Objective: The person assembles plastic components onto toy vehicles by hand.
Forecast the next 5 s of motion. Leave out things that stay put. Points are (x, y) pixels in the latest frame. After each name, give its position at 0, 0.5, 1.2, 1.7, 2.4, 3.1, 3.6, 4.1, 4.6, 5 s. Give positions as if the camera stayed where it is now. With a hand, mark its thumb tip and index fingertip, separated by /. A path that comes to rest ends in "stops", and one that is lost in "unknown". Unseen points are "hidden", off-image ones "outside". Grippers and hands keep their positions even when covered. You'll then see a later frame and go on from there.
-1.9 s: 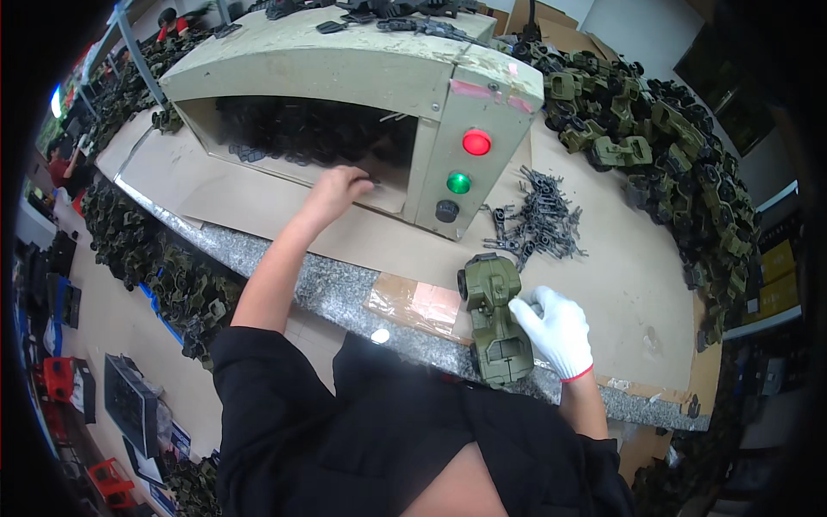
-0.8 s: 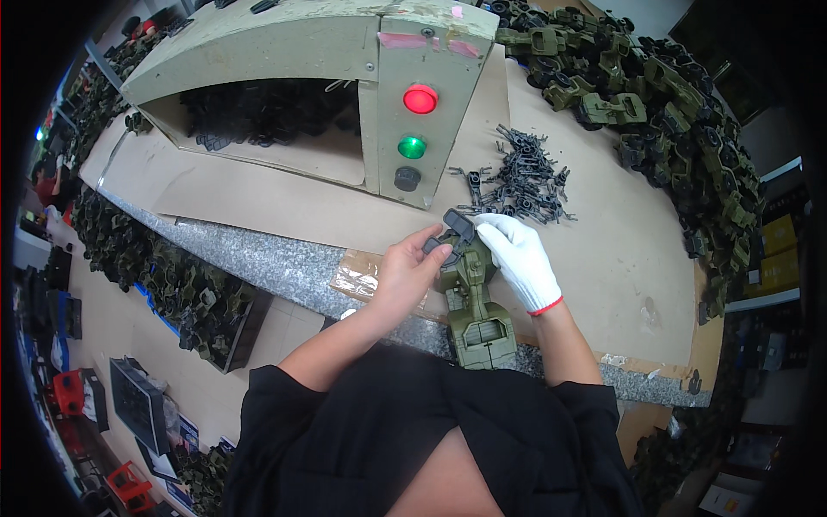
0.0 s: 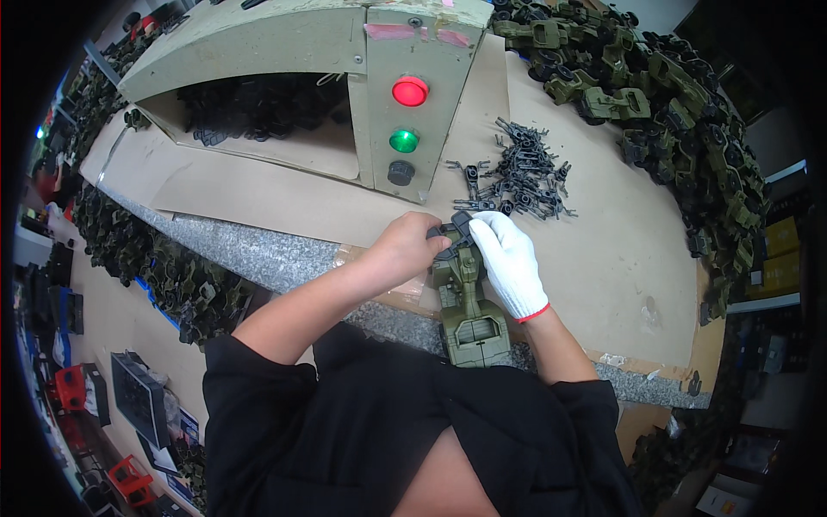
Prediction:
olive green toy vehicle: (468, 300) (471, 302) (469, 285) (473, 289) (477, 297) (474, 286) (477, 288) (477, 293) (486, 285) (483, 295)
dark gray plastic seat piece: (451, 231) (462, 234) (522, 270) (522, 287) (525, 298) (527, 308) (530, 310) hidden hidden hidden
gray plastic toy gun mount: hidden hidden hidden (568, 217) (506, 249) (516, 287) (516, 288) hidden hidden hidden
left hand: (450, 245)/(443, 231) (452, 247)/(437, 243) (478, 279)/(510, 223) (425, 332)/(447, 262) (506, 258)/(514, 236) (433, 313)/(449, 252) (441, 312)/(452, 265) (463, 325)/(463, 293) (475, 309)/(479, 270) (475, 330)/(478, 296)
right hand: (478, 227)/(475, 224) (480, 239)/(478, 239) (583, 201)/(582, 191) (570, 234)/(577, 218) (522, 290)/(531, 290) (540, 289)/(528, 290) (514, 251)/(523, 215) (484, 288)/(477, 240) (499, 266)/(488, 228) (498, 283)/(489, 250)

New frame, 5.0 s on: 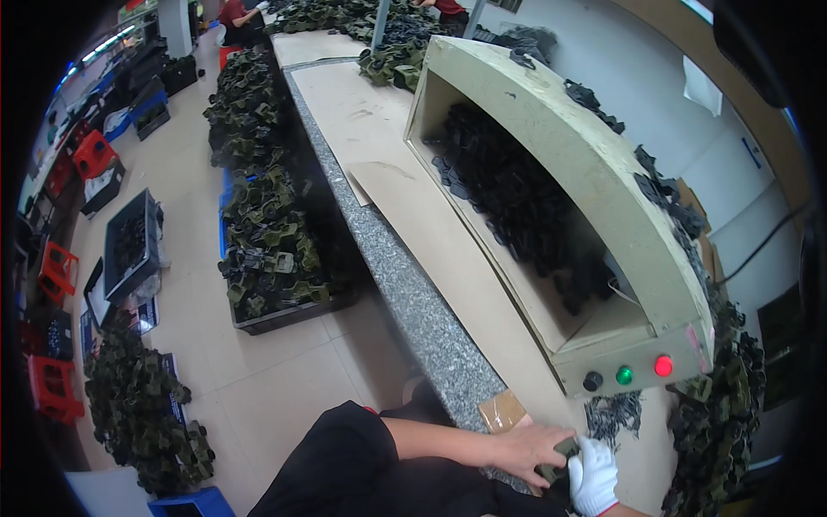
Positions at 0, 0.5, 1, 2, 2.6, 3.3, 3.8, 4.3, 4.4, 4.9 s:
olive green toy vehicle: (562, 468) (567, 458) (565, 464) (457, 307) hidden hidden hidden hidden hidden hidden
gray plastic toy gun mount: (618, 451) (618, 451) (618, 451) (618, 451) (618, 451) (618, 451) (610, 449) (601, 445) stops
left hand: (541, 488)/(561, 468) (544, 471)/(563, 451) (540, 487)/(553, 468) (410, 354)/(406, 324) (260, 210)/(233, 225) (558, 284)/(557, 259) (534, 273)/(542, 252) (491, 251)/(498, 229) (484, 250)/(491, 233) (392, 215)/(395, 205)
right hand: (576, 466)/(585, 441) (592, 432)/(599, 419) (579, 448)/(589, 429) (605, 462)/(599, 455) (603, 448)/(600, 438) (583, 461)/(575, 454) (612, 456)/(622, 453) outside outside (728, 460)/(744, 467)

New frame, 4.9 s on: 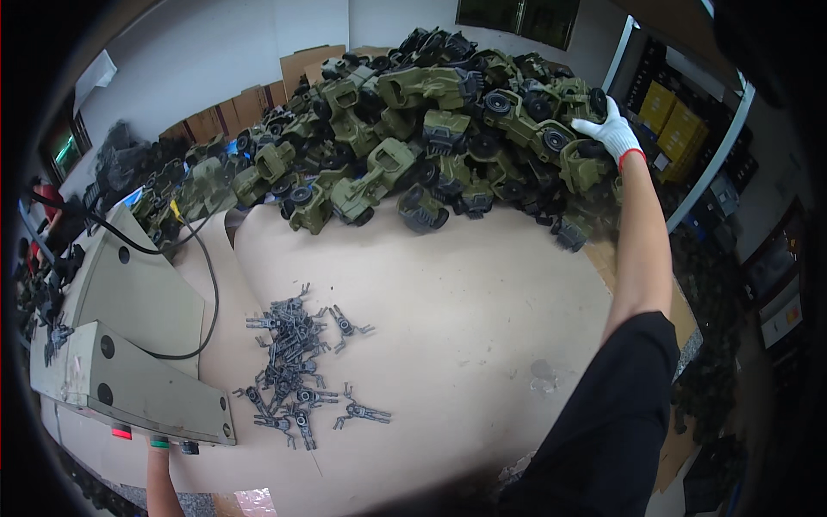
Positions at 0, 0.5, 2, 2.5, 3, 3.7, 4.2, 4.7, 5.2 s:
olive green toy vehicle: (571, 103) (567, 199) (454, 415) (320, 505) (320, 508) (321, 509) (317, 508) (313, 503) (287, 493)
dark gray plastic seat piece: hidden hidden (213, 484) (247, 462) (275, 460) (282, 459) (286, 460) (312, 456) (319, 482)
gray plastic toy gun mount: (358, 411) (358, 411) (358, 411) (358, 411) (358, 411) (358, 411) (358, 411) (358, 398) (337, 447)
left hand: (168, 428)/(162, 421) (169, 416)/(163, 403) (222, 493)/(218, 487) (248, 477)/(245, 453) (279, 477)/(267, 451) (283, 475)/(274, 450) (285, 477)/(271, 448) (317, 489)/(290, 440) outside/(242, 476)
right hand: (576, 126)/(608, 98) (554, 240)/(563, 220) (476, 416)/(452, 415) (328, 506)/outside (299, 471)/(294, 445) (293, 461)/(298, 449) (297, 471)/(297, 458) (355, 415)/(386, 412) (346, 449)/(353, 445)

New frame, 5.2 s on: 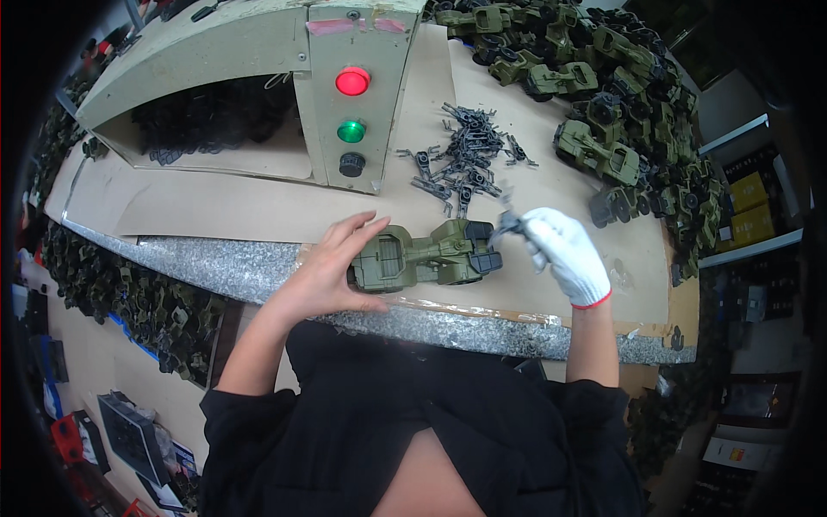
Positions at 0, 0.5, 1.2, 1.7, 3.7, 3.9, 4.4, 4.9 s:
olive green toy vehicle: (423, 257) (423, 257) (421, 271) (420, 281) hidden hidden hidden hidden
olive green toy vehicle: (598, 153) (598, 153) (598, 153) (598, 153) (470, 264) (477, 262) (465, 275) (507, 271)
dark gray plastic seat piece: hidden hidden hidden hidden hidden (213, 148) (416, 230) (390, 223)
gray plastic toy gun mount: (510, 224) (473, 241) hidden hidden hidden hidden hidden hidden
right hand: (533, 221)/(524, 228) (490, 233)/(494, 246) (446, 190)/(452, 167) (420, 247)/(423, 220) (504, 271)/(482, 245) (506, 260)/(493, 228) (506, 233)/(493, 208) (514, 279)/(534, 278)

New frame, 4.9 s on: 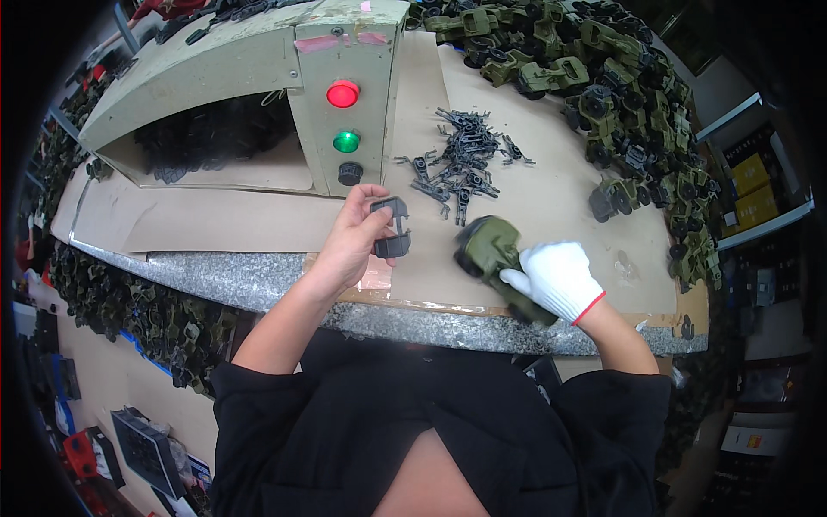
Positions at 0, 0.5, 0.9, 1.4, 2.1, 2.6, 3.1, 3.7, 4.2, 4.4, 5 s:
olive green toy vehicle: (509, 269) (455, 292) (455, 292) (455, 292) (452, 289) (448, 292) (447, 282) (433, 252) (440, 254) (441, 257) (423, 257)
dark gray plastic seat piece: (390, 227) (433, 232) (439, 229) (439, 231) (450, 225) (453, 231) (457, 228) (482, 246) (492, 250) (491, 252) hidden
gray plastic toy gun mount: hidden hidden hidden hidden hidden hidden hidden (511, 178) (472, 238) (473, 244) hidden
left hand: (396, 208)/(393, 193) (443, 220)/(442, 199) (437, 238)/(432, 225) (440, 237)/(435, 218) (451, 234)/(455, 216) (450, 242)/(455, 223) (457, 272)/(436, 206) (405, 286)/(406, 224) (416, 286)/(416, 233) (418, 288)/(419, 233) (412, 294)/(407, 229)
right hand: (516, 276)/(536, 274) (464, 266)/(482, 262) (447, 213)/(450, 220) (469, 223)/(462, 219) (470, 226)/(466, 222) (468, 237)/(468, 234) (486, 212)/(488, 211) (531, 190)/(526, 184) (503, 244)/(496, 232) (502, 246)/(496, 236) (426, 214)/(427, 192)

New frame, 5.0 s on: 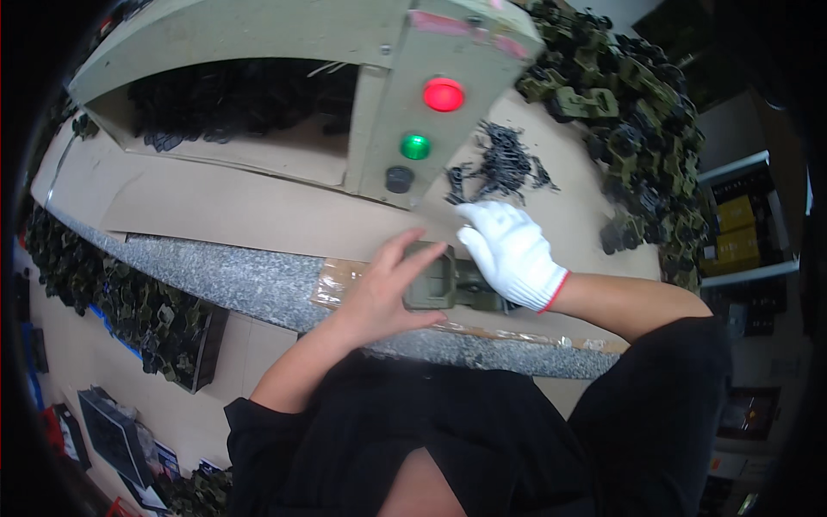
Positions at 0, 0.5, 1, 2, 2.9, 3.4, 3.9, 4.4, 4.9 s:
olive green toy vehicle: (459, 280) (479, 285) (169, 358) hidden hidden hidden hidden hidden hidden
olive green toy vehicle: (625, 231) (625, 231) (625, 231) (625, 231) (625, 231) (623, 241) (588, 246) (496, 309) (483, 315)
dark gray plastic seat piece: hidden hidden hidden hidden hidden hidden hidden (403, 244) (474, 236)
left hand: (440, 317)/(450, 251) (460, 322)/(469, 283) (188, 367)/(189, 367) (204, 354)/(207, 359) (310, 135)/(303, 111) (306, 120)/(308, 115) (261, 94)/(268, 92) (399, 228)/(403, 212) (482, 253)/(478, 230)
right hand: (471, 237)/(471, 212) (498, 238)/(484, 220) (563, 261)/(559, 244) (533, 282)/(539, 271) (504, 291)/(505, 279) (638, 250)/(637, 226) (568, 250)/(575, 258) (496, 319)/(516, 262) (500, 231)/(489, 232)

